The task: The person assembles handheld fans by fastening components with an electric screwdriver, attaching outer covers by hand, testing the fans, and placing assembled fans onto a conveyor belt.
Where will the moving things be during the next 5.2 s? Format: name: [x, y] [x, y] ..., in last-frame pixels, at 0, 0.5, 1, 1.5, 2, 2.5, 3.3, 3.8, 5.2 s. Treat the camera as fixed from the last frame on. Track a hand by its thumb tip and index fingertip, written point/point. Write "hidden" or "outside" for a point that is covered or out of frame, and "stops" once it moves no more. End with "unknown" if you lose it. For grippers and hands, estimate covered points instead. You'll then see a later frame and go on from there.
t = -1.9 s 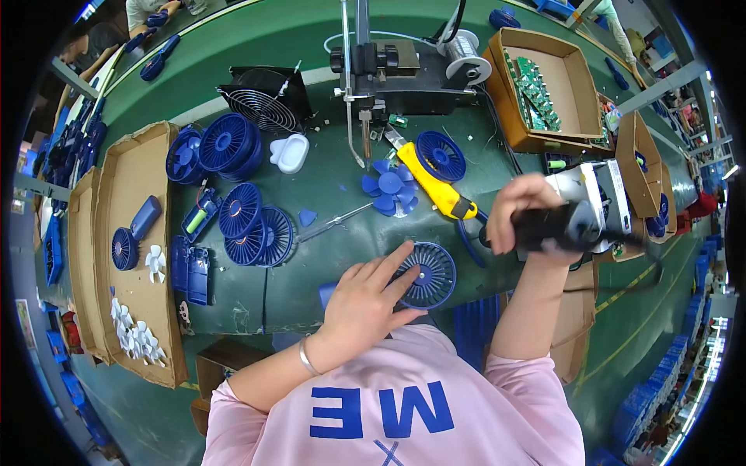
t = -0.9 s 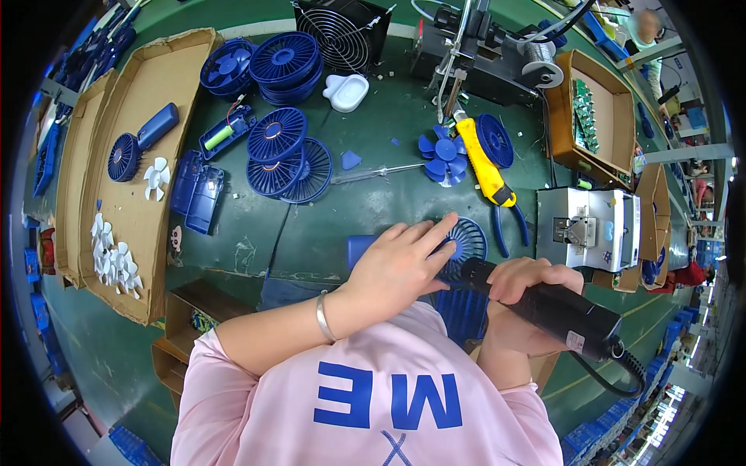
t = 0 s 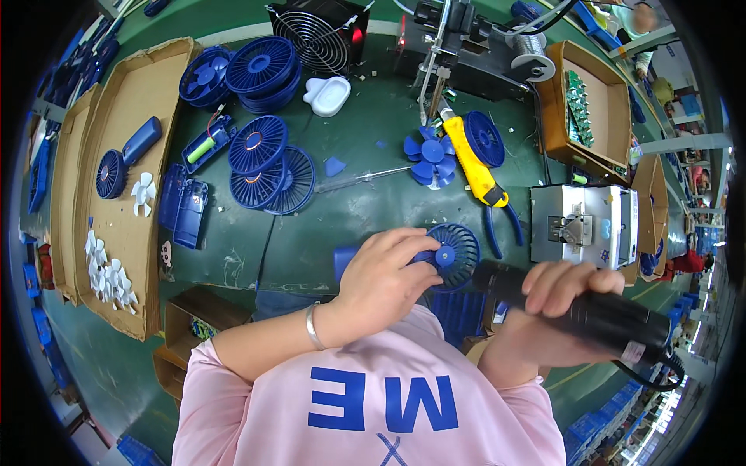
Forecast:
black electric screwdriver: [577, 312] [547, 249] [586, 277] [615, 314] [554, 347] [507, 345] [649, 249] [536, 344] [524, 328]
left hand: [432, 288]/[430, 278] [430, 282]/[429, 273] [413, 233]/[419, 239] [458, 265]/[450, 257] [425, 247]/[435, 225] [427, 248]/[435, 230] [438, 261]/[448, 250] stops
right hand: [632, 357]/[605, 277] [608, 298]/[537, 215] [636, 331]/[600, 237] [646, 360]/[629, 277] [560, 367]/[559, 335] [501, 356]/[509, 329] [689, 286]/[655, 216] [556, 406]/[543, 327] [535, 364]/[517, 316]

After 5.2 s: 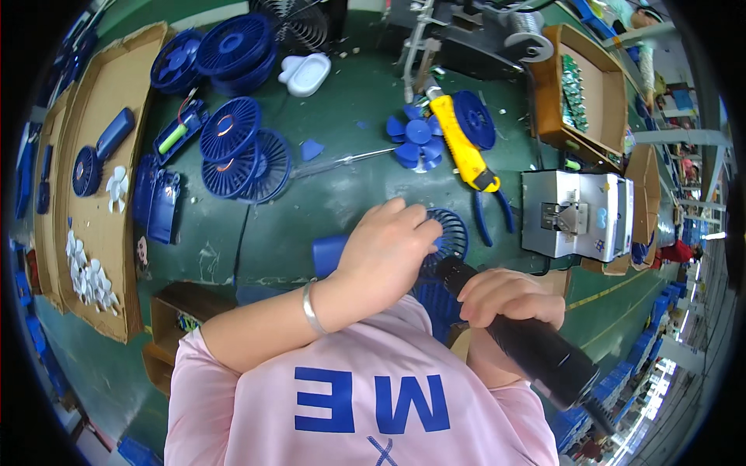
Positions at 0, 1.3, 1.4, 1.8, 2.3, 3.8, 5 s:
black electric screwdriver: [520, 331] [547, 245] [546, 246] [540, 238] [576, 190] [522, 187] [522, 187]
blue handheld fan: [410, 247] [409, 245] [408, 246] [409, 246] [412, 250] [344, 243] [314, 206]
round blue fan grille cover: [472, 121] [472, 121] [472, 121] [472, 121] [472, 121] [472, 121] [395, 255]
blue fan blade: [417, 132] [417, 132] [417, 132] [417, 132] [417, 132] [352, 214] [313, 168]
left hand: [427, 250]/[431, 242] [420, 247]/[423, 210] [420, 247]/[422, 211] [422, 247]/[428, 203] [421, 252]/[430, 214] [360, 219]/[345, 188] [367, 258]/[341, 211]
right hand: [531, 366]/[510, 313] [606, 319]/[535, 204] [558, 265]/[534, 215] [563, 255]/[520, 217] [560, 175]/[594, 167] [368, 239]/[405, 192] [387, 260]/[414, 200]

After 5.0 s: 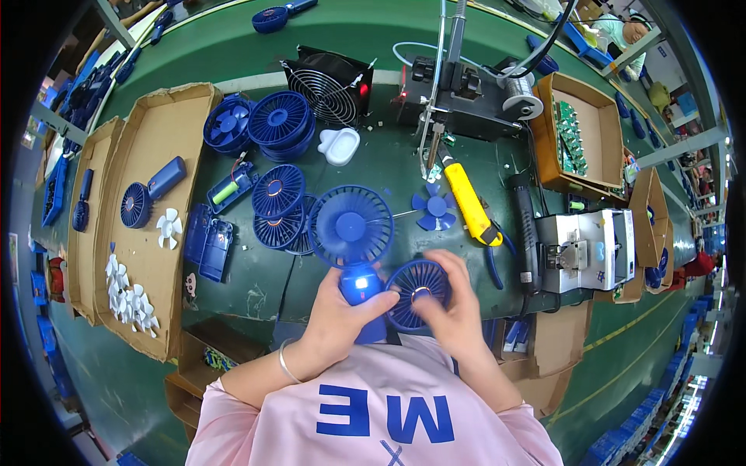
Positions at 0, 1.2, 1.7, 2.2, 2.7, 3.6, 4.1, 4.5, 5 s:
blue handheld fan: [356, 256] [402, 339] [442, 330] [446, 332] [135, 156] [101, 96] stops
blue handheld fan: [148, 193] [148, 193] [148, 193] [148, 193] [148, 193] [216, 173] [346, 229] [346, 247] [350, 246]
round blue fan grille cover: [417, 296] [431, 311] [459, 322] [462, 325] [128, 145] [94, 96] stops
blue fan handle cover: hidden hidden hidden hidden hidden [217, 235] [346, 304] [343, 318] [352, 309]
left hand: [395, 299]/[374, 262] [413, 353]/[404, 286] [444, 340]/[418, 298] [415, 350]/[412, 300] [156, 151]/[167, 152] [226, 226]/[183, 185] [325, 285]/[373, 246] [326, 301]/[360, 264] [345, 298]/[353, 250]
right hand: [412, 301]/[434, 252] [437, 337]/[444, 270] [520, 285]/[479, 259] [526, 278]/[470, 290] [455, 266]/[445, 276] [468, 273]/[455, 285] [547, 298]/[518, 285] [544, 287]/[512, 261] [542, 287]/[514, 261]

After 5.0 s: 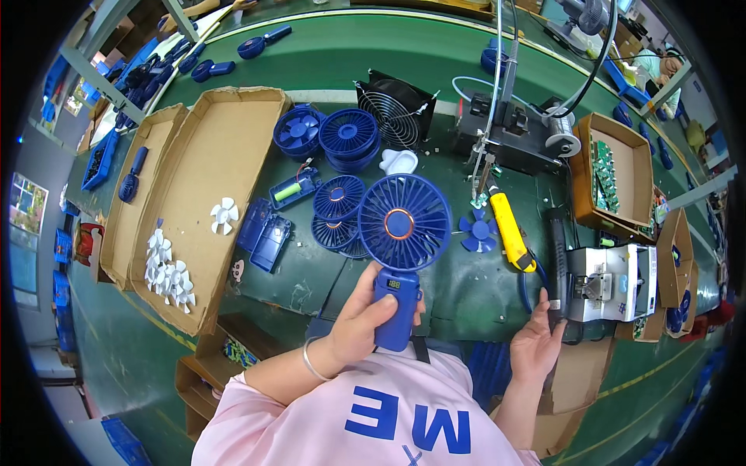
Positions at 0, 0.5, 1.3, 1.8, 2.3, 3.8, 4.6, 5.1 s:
black electric screwdriver: [557, 262] [594, 291] [568, 347] [520, 378] [529, 379] [554, 265] stops
blue handheld fan: [401, 254] [416, 265] [424, 285] [439, 291] [435, 293] [400, 283] [402, 287] [396, 274]
blue fan handle cover: [395, 310] [402, 315] hidden hidden hidden [431, 324] [460, 296] [477, 280]
left hand: [393, 298]/[403, 258] [407, 308]/[406, 272] [434, 324]/[446, 307] [453, 330]/[455, 317] [446, 322]/[452, 316] [424, 297]/[427, 265] [420, 295]/[423, 282] [405, 280]/[412, 263]
right hand: [568, 318]/[544, 291] [645, 350]/[641, 314] [569, 335]/[578, 319] [514, 400]/[531, 368] [531, 403]/[540, 368] [551, 284]/[528, 278] [408, 321]/[434, 288] [461, 282]/[493, 252]

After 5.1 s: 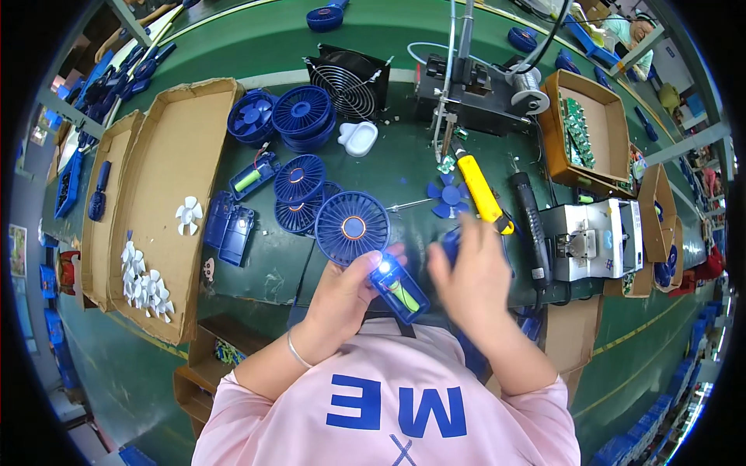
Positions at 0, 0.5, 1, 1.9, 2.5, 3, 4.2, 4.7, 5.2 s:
black electric screwdriver: [533, 225] [533, 225] [533, 225] [533, 225] [533, 225] [533, 225] [564, 237] [575, 199] [526, 341]
blue handheld fan: [368, 250] [405, 262] [369, 243] [358, 235] [355, 234] [356, 237] [386, 249] [384, 253] [401, 254]
blue fan handle cover: [452, 247] [477, 224] [477, 224] [475, 225] [380, 274] [378, 278] [378, 299] hidden hidden
left hand: [377, 256]/[382, 237] [413, 291]/[430, 283] [386, 259]/[404, 244] [371, 248]/[385, 231] [385, 256]/[376, 228] [383, 257]/[375, 232] [408, 291]/[413, 253] [414, 287]/[422, 269] [426, 289]/[434, 274]
right hand: [437, 251]/[467, 217] [423, 252]/[432, 225] [396, 288]/[403, 279] [476, 244]/[491, 217] [395, 301]/[399, 271] [395, 308]/[399, 273] [627, 284]/[624, 246] [627, 227]/[568, 166] [490, 348]/[530, 330]

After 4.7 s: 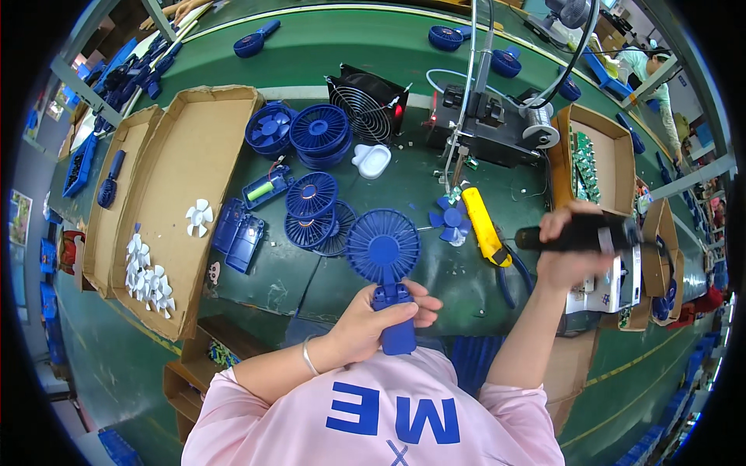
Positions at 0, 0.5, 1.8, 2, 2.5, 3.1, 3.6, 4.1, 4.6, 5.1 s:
black electric screwdriver: [577, 234] [517, 367] [628, 286] [568, 344] [510, 368] [503, 359] [547, 315] [533, 297] [591, 281] [567, 284]
blue handheld fan: [388, 275] [405, 276] [423, 292] [419, 292] [422, 296] [422, 292] [214, 183] [221, 37] stops
blue handheld fan: [110, 183] [110, 183] [110, 183] [110, 183] [110, 183] [110, 183] [110, 183] [110, 183] [110, 183] [122, 169]
left hand: [414, 310]/[423, 294] [426, 312]/[435, 299] [430, 321]/[433, 312] [435, 320]/[436, 312] [434, 326]/[437, 317] [436, 323]/[442, 313] [263, 204]/[247, 186] [180, 119]/[164, 107] [115, 202]/[96, 199] [122, 158]/[120, 155]
right hand: [625, 265]/[573, 202] [481, 374]/[521, 360] [672, 321]/[639, 264] [616, 373]/[583, 318] [547, 397]/[513, 350] [492, 357]/[505, 347] [582, 345]/[555, 281] [604, 323]/[557, 281] [616, 300]/[578, 273] [612, 288]/[567, 269]

